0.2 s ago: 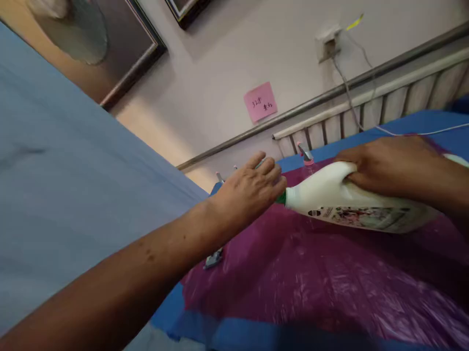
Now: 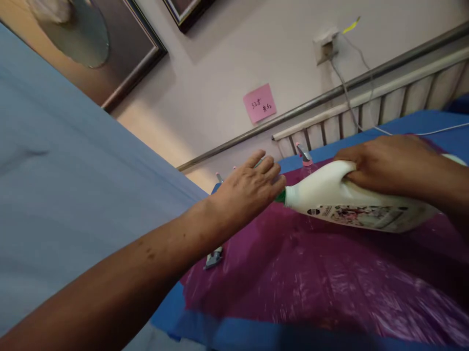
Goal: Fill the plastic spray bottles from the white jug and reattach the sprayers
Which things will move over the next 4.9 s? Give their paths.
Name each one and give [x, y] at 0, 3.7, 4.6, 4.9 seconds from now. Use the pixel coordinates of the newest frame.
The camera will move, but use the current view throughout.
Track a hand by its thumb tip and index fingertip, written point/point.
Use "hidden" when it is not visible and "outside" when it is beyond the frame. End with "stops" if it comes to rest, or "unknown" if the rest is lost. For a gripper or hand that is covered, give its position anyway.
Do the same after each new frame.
white jug with green spout: [366, 201] [392, 171] stops
grey sprayer with pale green trigger: [213, 258] [190, 211] [265, 197] [270, 199]
left hand: [271, 186]/[278, 185] [296, 236]/[286, 215] [293, 236]/[281, 210] [293, 235]/[281, 208]
right hand: [347, 170]/[339, 172] [212, 215]/[205, 213] [268, 211]/[268, 202] [275, 212]/[270, 203]

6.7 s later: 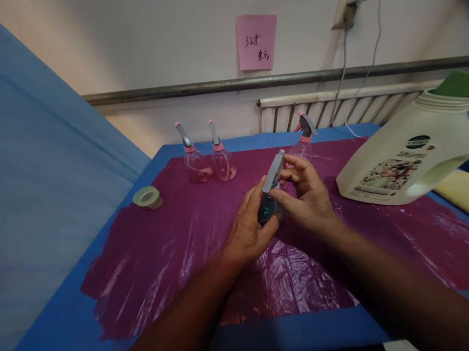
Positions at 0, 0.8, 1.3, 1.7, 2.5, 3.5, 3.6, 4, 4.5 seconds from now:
teal plastic bottle: [270, 209] [269, 208] [268, 208] [266, 211] [267, 208] [259, 187] [252, 174] [244, 170] [246, 165]
grey sprayer with pale green trigger: [274, 173] [273, 175] [271, 174] [272, 176] [272, 174] [263, 151] [255, 138] [244, 139] [242, 133]
clear pink plastic bottle: [301, 152] [301, 152] [301, 152] [301, 152] [301, 152] [301, 152] [301, 152] [301, 152] [286, 164]
left hand: [276, 216]/[266, 179] [277, 218]/[267, 179] [277, 218]/[266, 178] [277, 217]/[265, 178] [278, 217]/[266, 179] [274, 218]/[258, 186] [271, 217]/[262, 190] [267, 216]/[264, 196] [263, 213]/[262, 192]
right hand: [270, 192]/[281, 159] [273, 193]/[281, 155] [277, 192]/[285, 156] [269, 195]/[282, 158] [271, 195]/[282, 161] [261, 168]/[267, 160] [254, 154]/[259, 147] [246, 150]/[247, 145] [291, 131]/[300, 112]

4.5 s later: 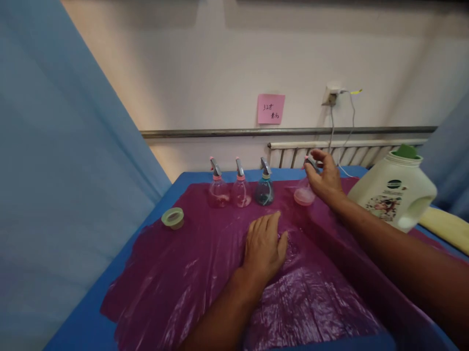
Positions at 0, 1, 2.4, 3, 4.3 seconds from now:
clear pink plastic bottle: [305, 191] [313, 213] [295, 234] [294, 235] [298, 239]
grey sprayer with pink trigger: [312, 162] [308, 178] [289, 212] [290, 209] [297, 208]
left hand: [283, 235]/[282, 215] [267, 207]/[258, 201] [291, 251]/[285, 212] [294, 249]/[287, 208] [297, 251]/[293, 206]
right hand: [303, 167]/[308, 154] [305, 192]/[306, 186] [291, 226]/[293, 197] [294, 222]/[298, 194] [295, 224]/[297, 202]

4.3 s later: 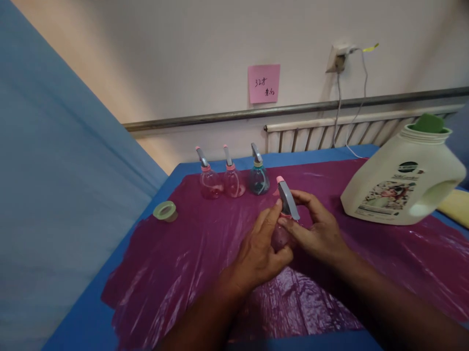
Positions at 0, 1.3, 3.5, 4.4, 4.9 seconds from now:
white jug with green spout: [402, 179] [402, 179] hidden [376, 165] [362, 181]
clear pink plastic bottle: [283, 237] hidden [279, 221] [282, 222] [283, 222]
grey sprayer with pink trigger: [287, 200] [163, 283] [179, 267] stops
right hand: [282, 218]/[286, 195] [197, 268]/[184, 277] unknown

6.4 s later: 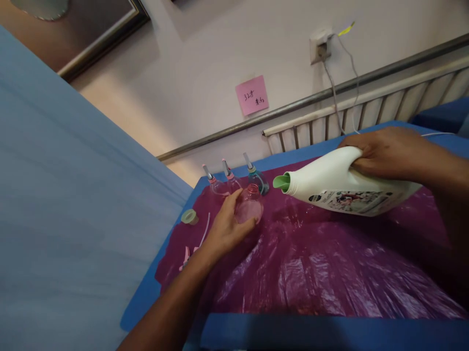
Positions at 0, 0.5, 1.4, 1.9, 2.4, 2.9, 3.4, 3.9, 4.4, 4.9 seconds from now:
clear pink plastic bottle: [249, 207] [253, 203] [254, 201] [255, 200] [256, 201] stops
left hand: [255, 219]/[244, 191] [254, 217]/[254, 184] [248, 216]/[256, 182] [246, 213]/[255, 187] [244, 213]/[255, 188] stops

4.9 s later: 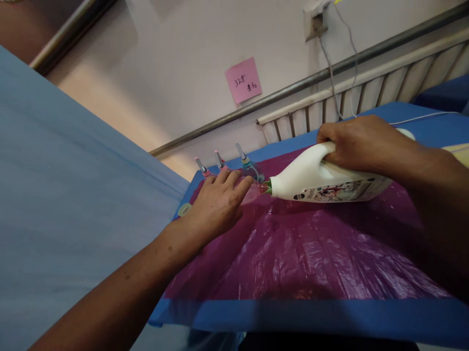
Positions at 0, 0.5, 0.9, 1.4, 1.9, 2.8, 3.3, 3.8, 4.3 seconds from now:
left hand: [236, 204]/[250, 181] [236, 203]/[251, 182] [236, 203]/[251, 182] [234, 201]/[251, 181] [234, 199]/[251, 181] [235, 198]/[253, 180] [236, 194]/[255, 179] [237, 191]/[256, 179] [240, 187]/[259, 178]

